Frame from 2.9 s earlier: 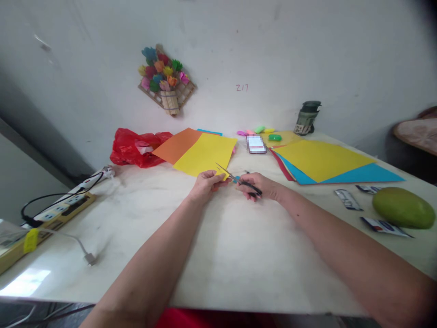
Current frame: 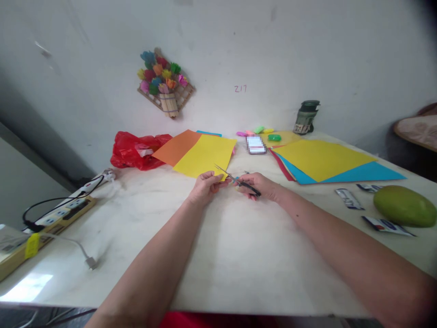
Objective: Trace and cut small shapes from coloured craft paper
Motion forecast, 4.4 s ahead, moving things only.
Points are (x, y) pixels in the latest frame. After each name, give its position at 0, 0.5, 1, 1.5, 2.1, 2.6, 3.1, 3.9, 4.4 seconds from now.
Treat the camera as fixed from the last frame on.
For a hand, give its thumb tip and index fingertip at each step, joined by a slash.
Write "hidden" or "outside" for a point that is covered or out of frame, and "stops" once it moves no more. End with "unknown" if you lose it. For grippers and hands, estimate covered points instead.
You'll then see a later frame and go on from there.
right hand: (237, 189)/(235, 187) (238, 194)/(235, 190) (238, 199)/(237, 190) stops

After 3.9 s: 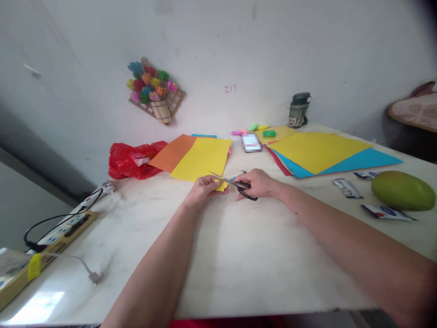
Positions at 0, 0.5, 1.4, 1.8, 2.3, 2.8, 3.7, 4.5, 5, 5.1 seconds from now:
black-handled scissors: (234, 183) (234, 184) (233, 183) (233, 183) (233, 182) (232, 182) (232, 182) (239, 169) (234, 172) (235, 171)
left hand: (222, 183)/(223, 186) (222, 183)/(224, 185) (222, 183)/(223, 186) (222, 183)/(223, 185) (222, 182)/(222, 183) (223, 182)/(222, 183) (221, 180)/(220, 182) (229, 189)/(227, 187) (233, 195)/(229, 193) (232, 193)/(229, 191)
right hand: (237, 198)/(237, 189) (237, 198)/(237, 189) (237, 198)/(237, 189) (236, 198)/(236, 189) (236, 198)/(233, 188) (235, 197)/(235, 189) (234, 197)/(236, 189) (235, 182)/(234, 171) (234, 188)/(229, 176) (234, 187)/(230, 174)

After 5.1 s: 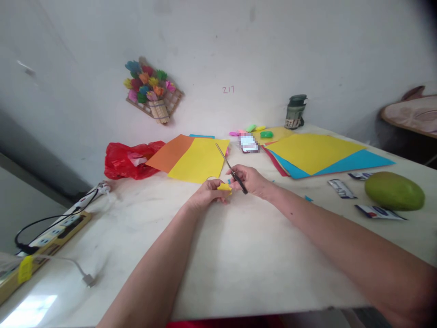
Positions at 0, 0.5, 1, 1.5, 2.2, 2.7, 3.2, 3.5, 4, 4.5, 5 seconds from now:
black-handled scissors: (232, 171) (236, 169) (236, 169) (235, 173) (231, 179) stops
small yellow paper cutout: (225, 188) (225, 183) (227, 183) (219, 176) (214, 175) stops
left hand: (229, 194)/(227, 192) (224, 186)/(222, 186) (222, 182)/(224, 185) (219, 180)/(214, 181) (215, 177)/(210, 181) stops
right hand: (232, 187)/(228, 175) (232, 182)/(231, 172) (232, 181)/(231, 170) (229, 181)/(231, 179) (229, 186)/(234, 190) (229, 187)/(230, 190) stops

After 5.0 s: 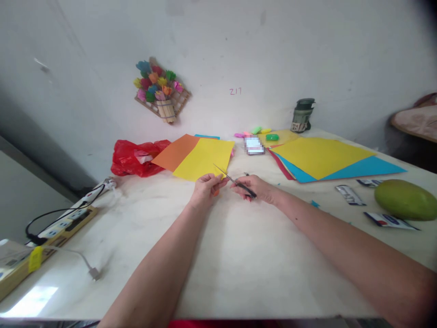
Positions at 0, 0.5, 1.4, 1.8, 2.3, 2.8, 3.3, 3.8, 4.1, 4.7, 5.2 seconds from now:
small yellow paper cutout: (219, 174) (219, 174) (220, 174) (220, 174) (220, 174) (221, 175) (221, 175) (222, 177) (222, 180) (223, 186) (223, 188)
right hand: (233, 189)/(232, 190) (234, 189)/(232, 189) (236, 189)/(231, 189) (235, 189)/(231, 189) (236, 188)/(231, 188) (236, 188)/(231, 188) (235, 189)/(232, 189) (235, 189)/(232, 185) (234, 193)/(235, 188) (236, 198)/(237, 188) (237, 200)/(236, 188)

